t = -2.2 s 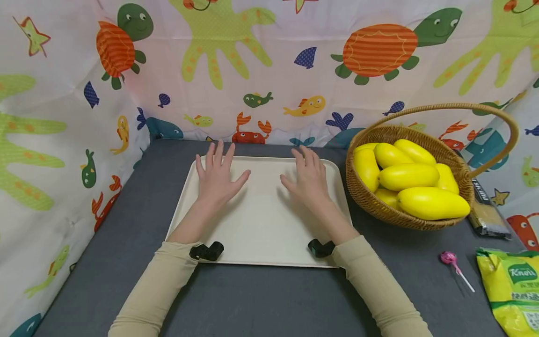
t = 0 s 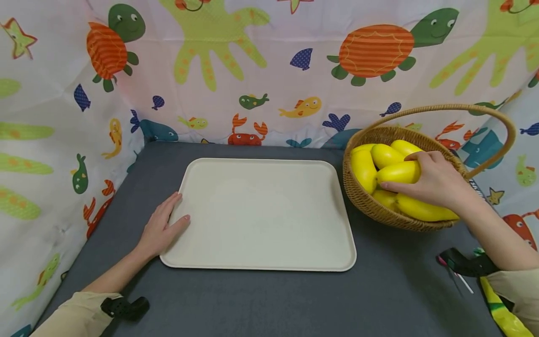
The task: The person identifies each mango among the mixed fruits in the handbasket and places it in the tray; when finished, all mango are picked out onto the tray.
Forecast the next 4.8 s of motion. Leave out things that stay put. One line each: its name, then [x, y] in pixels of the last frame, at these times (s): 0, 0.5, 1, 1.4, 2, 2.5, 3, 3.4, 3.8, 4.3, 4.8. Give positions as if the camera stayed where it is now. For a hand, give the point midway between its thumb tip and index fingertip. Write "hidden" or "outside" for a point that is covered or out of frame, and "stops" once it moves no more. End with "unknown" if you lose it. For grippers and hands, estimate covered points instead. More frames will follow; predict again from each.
yellow mango: [401, 173] [397, 165] [326, 175] [273, 187] [238, 185] [228, 181] [221, 177] [215, 175] stops
right hand: [399, 170] [391, 164] [323, 173] [272, 187] [239, 182] [228, 176] [224, 171] [219, 169] stops

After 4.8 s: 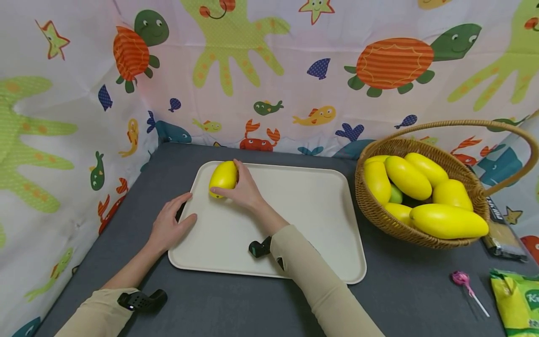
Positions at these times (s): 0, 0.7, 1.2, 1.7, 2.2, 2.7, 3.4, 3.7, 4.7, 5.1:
yellow mango: [449, 222] [449, 222] [449, 222] [449, 222] [449, 222] [448, 220] [439, 211] [421, 200] [312, 197] [284, 194]
right hand: [227, 173] [245, 169] [276, 178] [341, 194] [425, 205] [444, 219] [428, 213] [413, 202] [309, 199] [284, 195]

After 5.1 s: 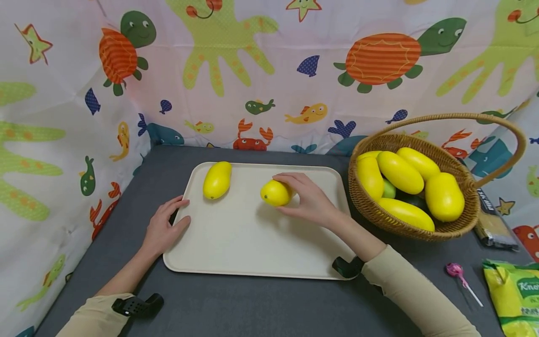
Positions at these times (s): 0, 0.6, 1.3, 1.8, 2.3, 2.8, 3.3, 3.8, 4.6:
yellow mango: [277, 193] [258, 190] [250, 183] stops
right hand: [278, 194] [258, 190] [251, 190] [248, 187] [246, 187] [245, 187] [255, 179] [273, 177] [337, 185]

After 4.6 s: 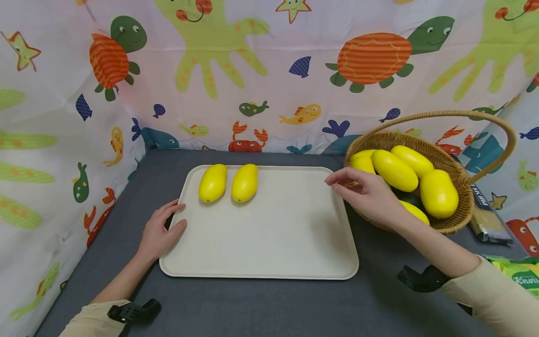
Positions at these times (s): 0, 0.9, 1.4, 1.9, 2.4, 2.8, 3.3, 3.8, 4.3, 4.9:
yellow mango: [395, 170] [395, 170] [393, 169] [399, 165] [396, 175] [360, 187] [317, 190] [294, 187] [283, 183] [279, 183]
right hand: [331, 184] [394, 163] [392, 172] [397, 165] [395, 174] [359, 186] [313, 186] [297, 184] [287, 175] [282, 175]

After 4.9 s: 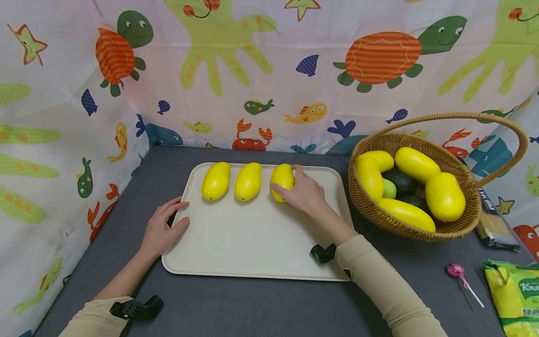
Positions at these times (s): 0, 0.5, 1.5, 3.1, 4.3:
right hand: [286, 174] [286, 174] [287, 175] [375, 164] [374, 168]

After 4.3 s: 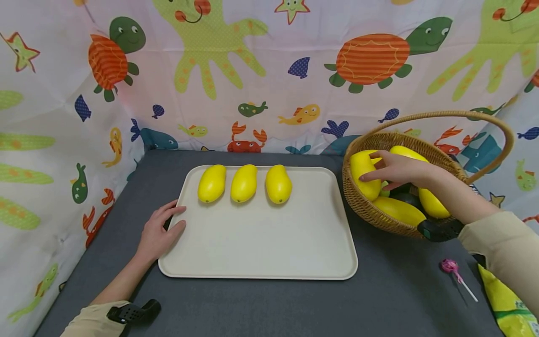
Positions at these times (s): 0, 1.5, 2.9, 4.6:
yellow mango: [365, 176] [321, 195] [309, 183] [309, 184]
right hand: [366, 167] [327, 192] [317, 179] [319, 179]

